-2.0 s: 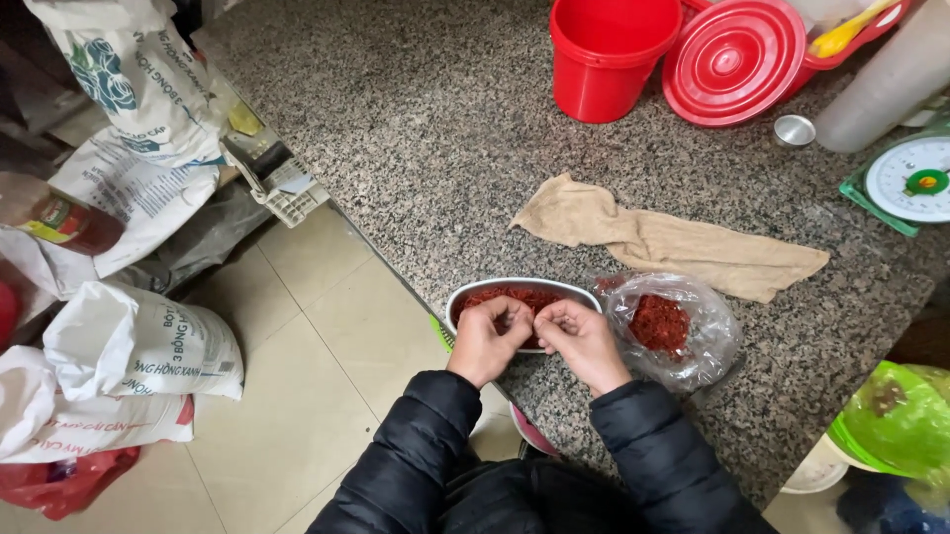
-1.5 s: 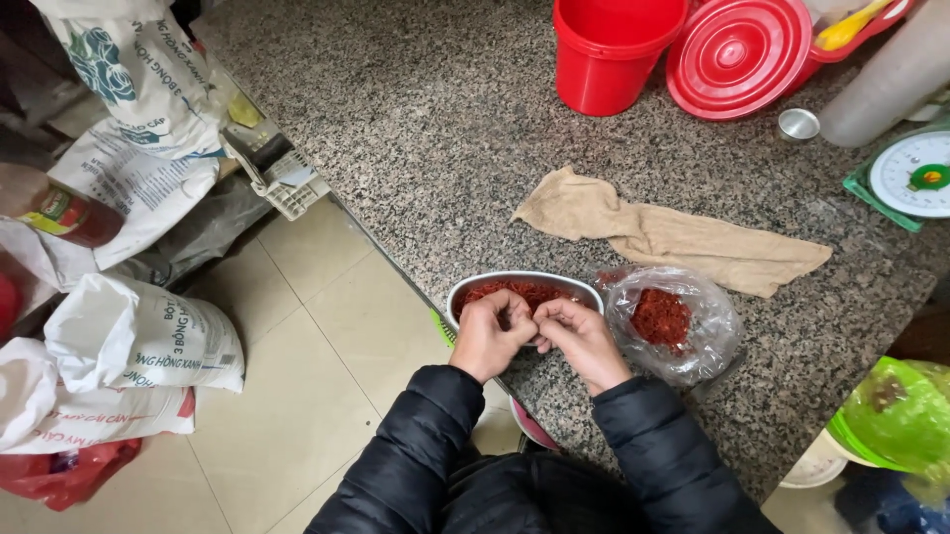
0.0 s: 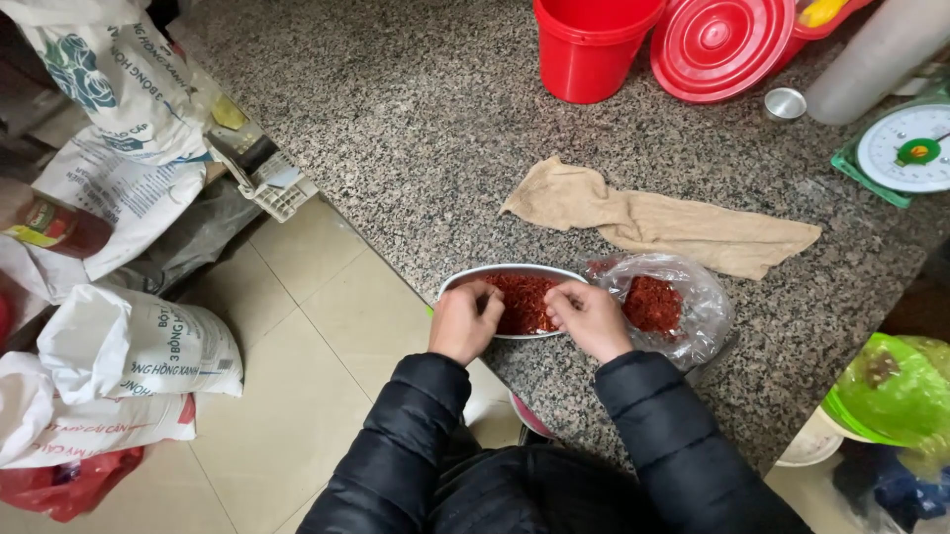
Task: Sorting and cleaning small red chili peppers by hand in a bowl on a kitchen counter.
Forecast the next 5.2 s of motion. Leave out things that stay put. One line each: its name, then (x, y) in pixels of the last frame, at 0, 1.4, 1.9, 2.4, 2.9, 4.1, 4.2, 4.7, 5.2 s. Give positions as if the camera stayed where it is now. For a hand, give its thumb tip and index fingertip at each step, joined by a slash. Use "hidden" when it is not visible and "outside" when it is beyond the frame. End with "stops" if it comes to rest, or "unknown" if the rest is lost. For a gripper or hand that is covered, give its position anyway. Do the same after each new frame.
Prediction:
clump of red chili pieces: hidden hidden hidden hidden hidden hidden hidden (661, 301) (637, 297)
left hand: (500, 299)/(503, 302) (525, 335)/(556, 286) (512, 326)/(528, 295) (508, 323)/(528, 284) (509, 320)/(533, 283) (531, 330)/(543, 298) (536, 330)/(549, 300) (537, 333)/(550, 305) (546, 315)/(558, 294)
right hand: (554, 298)/(549, 301) (591, 257)/(553, 264) (603, 262)/(567, 267) (600, 272)/(556, 290) (606, 272)/(557, 292) (638, 312)/(660, 297) (629, 306)/(655, 294) (652, 301)/(664, 299) (645, 303)/(642, 285)

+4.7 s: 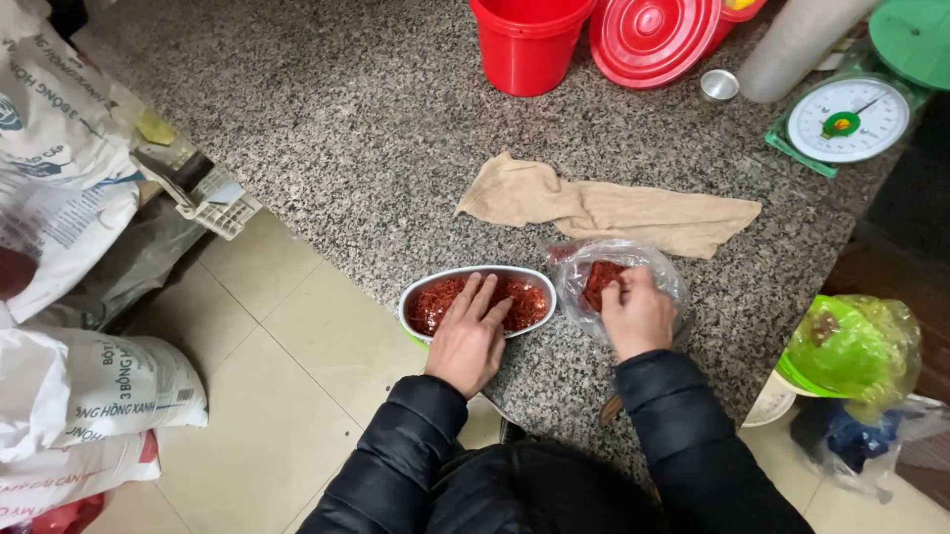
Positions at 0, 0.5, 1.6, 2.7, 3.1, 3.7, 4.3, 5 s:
clump of red chili pieces: (617, 285) (593, 285) (493, 297) (492, 295) (490, 301) (513, 302) (498, 296) (495, 300)
left hand: (499, 331)/(510, 302) (505, 313)/(516, 290) (477, 290)/(481, 290) (475, 292)/(479, 292) (482, 296)/(484, 297) (464, 296)/(469, 287) (501, 315)/(502, 298) (485, 294)/(485, 294)
right hand: (609, 286)/(620, 283) (601, 291)/(596, 273) (507, 294)/(497, 285) (499, 295)/(499, 288) (497, 302)/(492, 304) (505, 296)/(504, 291) (520, 281)/(507, 262) (500, 292)/(494, 282)

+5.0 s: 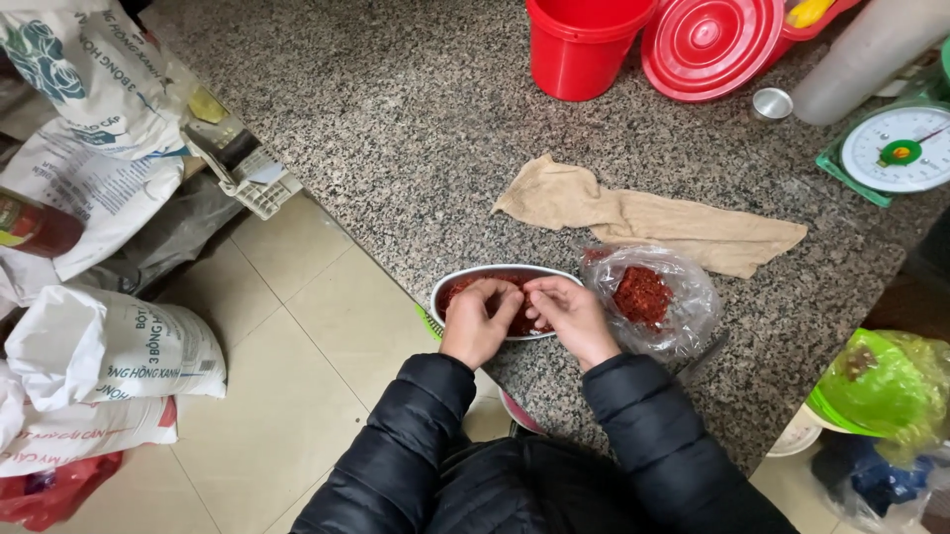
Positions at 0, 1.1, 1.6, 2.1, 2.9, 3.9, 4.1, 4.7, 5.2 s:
clump of red chili pieces: (527, 303) hidden hidden (321, 326) (275, 375) (498, 269) (502, 277) (502, 284) (525, 288)

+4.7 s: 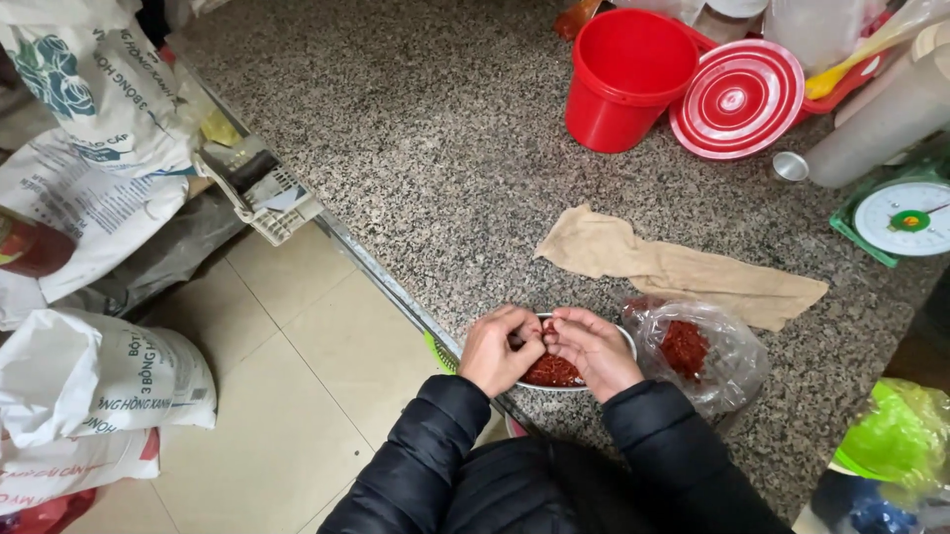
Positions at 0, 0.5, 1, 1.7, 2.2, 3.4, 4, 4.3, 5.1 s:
clump of red chili pieces: (545, 331) (564, 334) (544, 345) (547, 347) (549, 341) (543, 338) (558, 338) (556, 340) (572, 343)
left hand: (539, 339)/(538, 337) (535, 343)/(539, 343) (535, 337)/(540, 341) (545, 345)/(546, 340) (544, 335)/(546, 336) (534, 331)/(539, 331) (558, 354)/(556, 338) (553, 345)/(557, 341) (527, 337)/(526, 338)
right hand: (556, 326)/(552, 314) (575, 330)/(567, 311) (553, 342)/(545, 338) (548, 341)/(543, 345) (556, 335)/(546, 348) (558, 341)/(561, 340) (573, 332)/(561, 310) (564, 340)/(561, 328) (582, 330)/(564, 328)

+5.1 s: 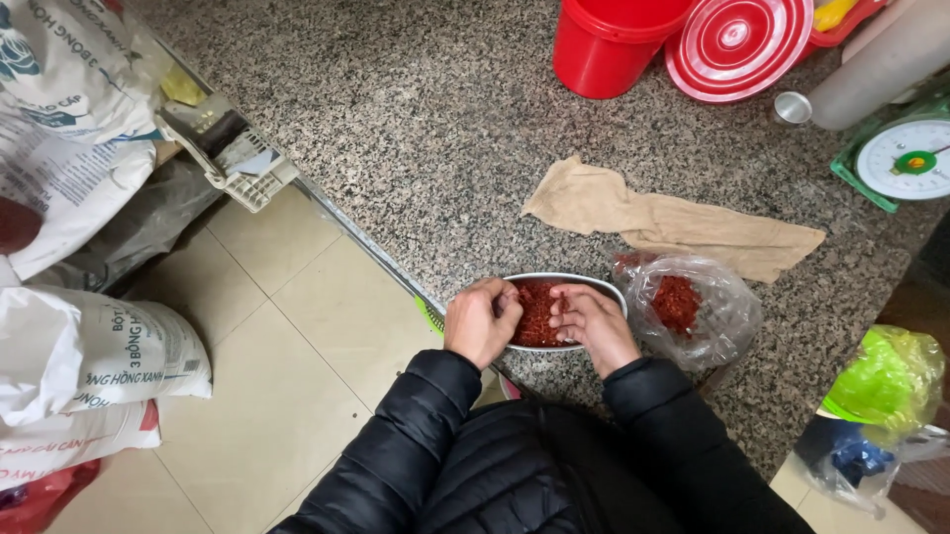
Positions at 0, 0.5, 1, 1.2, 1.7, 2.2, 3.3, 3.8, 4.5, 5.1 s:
clump of red chili pieces: (561, 307) (547, 312) (540, 304) (539, 307) (541, 304) (539, 309) (539, 307) (549, 313) (538, 308) (543, 305)
left hand: (515, 303)/(514, 304) (519, 303)/(516, 307) (535, 308)/(536, 302) (532, 308)/(535, 304) (529, 308)/(529, 307) (537, 311)/(535, 307) (537, 309)/(537, 304) (522, 301)/(523, 303) (532, 314)/(534, 307) (534, 308)/(537, 299)
right hand: (571, 294)/(553, 291) (546, 307)/(541, 306) (548, 306)/(545, 305) (545, 311)/(537, 314) (550, 302)/(543, 298) (544, 303)/(542, 307) (543, 308)/(544, 303) (551, 315)/(547, 311) (543, 315)/(544, 310) (554, 301)/(548, 299)

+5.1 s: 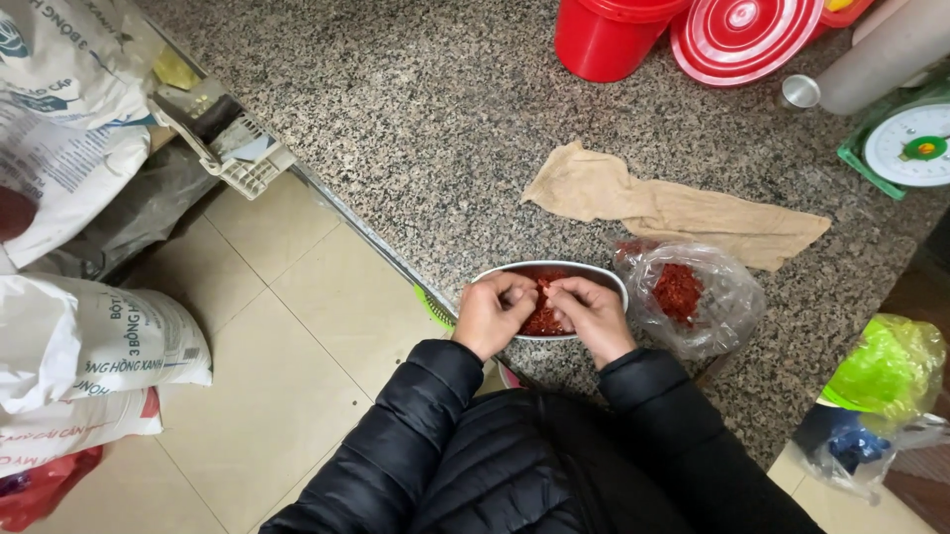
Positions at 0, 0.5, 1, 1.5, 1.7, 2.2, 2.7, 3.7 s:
left hand: (533, 298)/(535, 289) (520, 287)/(528, 282) (533, 300)/(534, 298) (517, 293)/(514, 295) (528, 301)/(522, 305) (533, 301)/(535, 297) (529, 303)/(529, 303) (513, 303)/(517, 301)
right hand: (552, 291)/(547, 289) (547, 298)/(541, 297) (547, 297)/(543, 296) (552, 293)/(546, 291) (552, 289)/(545, 290) (546, 294)/(540, 296) (540, 298)/(538, 293) (555, 294)/(562, 302)

